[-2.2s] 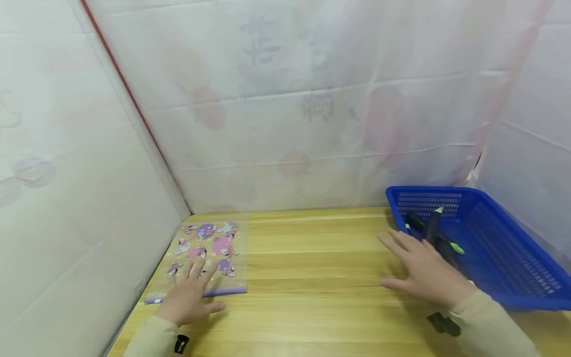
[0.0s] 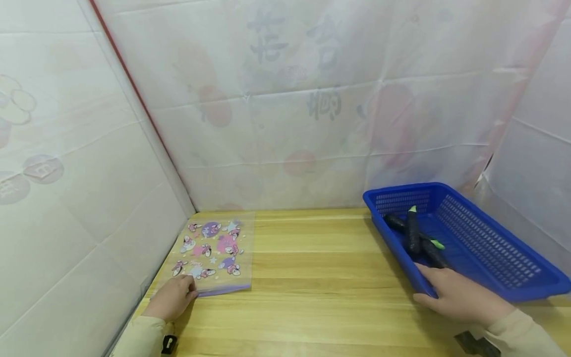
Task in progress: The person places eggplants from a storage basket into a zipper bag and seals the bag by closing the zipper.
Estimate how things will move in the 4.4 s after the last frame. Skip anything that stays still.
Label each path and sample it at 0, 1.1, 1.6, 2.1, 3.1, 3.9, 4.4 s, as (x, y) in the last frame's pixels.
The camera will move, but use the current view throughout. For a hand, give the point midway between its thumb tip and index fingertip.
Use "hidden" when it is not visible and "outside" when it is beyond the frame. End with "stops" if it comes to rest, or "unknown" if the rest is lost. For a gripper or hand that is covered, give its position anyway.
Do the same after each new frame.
blue plastic basket: (457, 243) (373, 240) (379, 235) stops
clear cartoon-print zipper bag: (210, 254) (210, 254) (210, 254) (211, 254) (234, 249) (244, 250) (245, 249)
slender dark eggplant: (412, 230) (345, 242) (350, 240) stops
thick eggplant with pale green stem: (434, 256) (386, 253) (390, 245) stops
left hand: (202, 297) (201, 297) (200, 296) (197, 294) (238, 280) (257, 262) (258, 261)
right hand: (422, 285) (425, 289) (429, 277) (423, 271) (390, 269) stops

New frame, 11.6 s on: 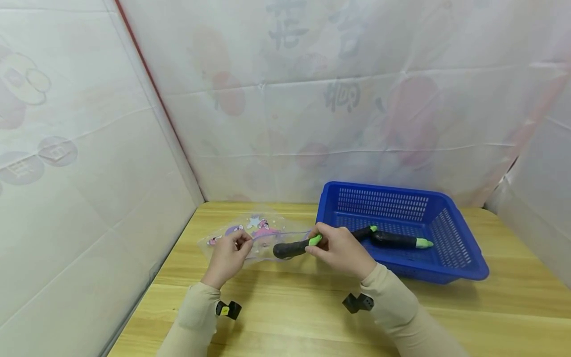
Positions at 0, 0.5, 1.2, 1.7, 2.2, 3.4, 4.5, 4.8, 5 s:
slender dark eggplant: (296, 248) (290, 258) (272, 263) (268, 262) (261, 261) (250, 261) (257, 256) stops
right hand: (316, 247) (310, 260) (295, 269) (290, 267) (289, 267) (278, 277) (283, 271) stops

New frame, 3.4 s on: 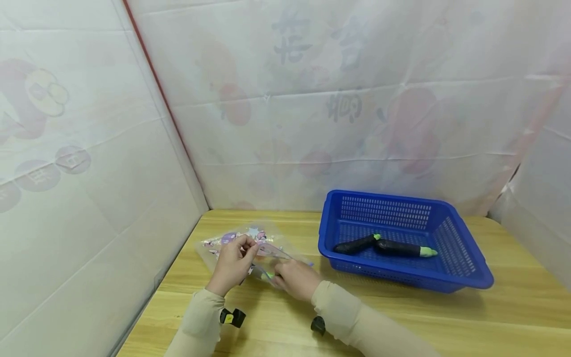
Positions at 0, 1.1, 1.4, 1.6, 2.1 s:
right hand: (282, 284) (287, 278) (288, 278) (287, 278) (290, 272)

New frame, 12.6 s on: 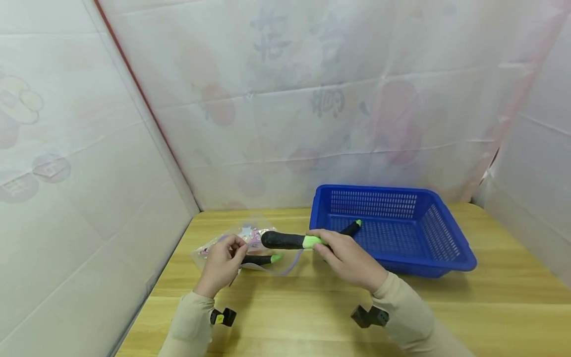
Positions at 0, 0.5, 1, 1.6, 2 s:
thick eggplant with pale green stem: (290, 241) (285, 256) (273, 266) (269, 269) (265, 268)
right hand: (318, 240) (311, 252) (300, 263) (296, 275) (292, 275)

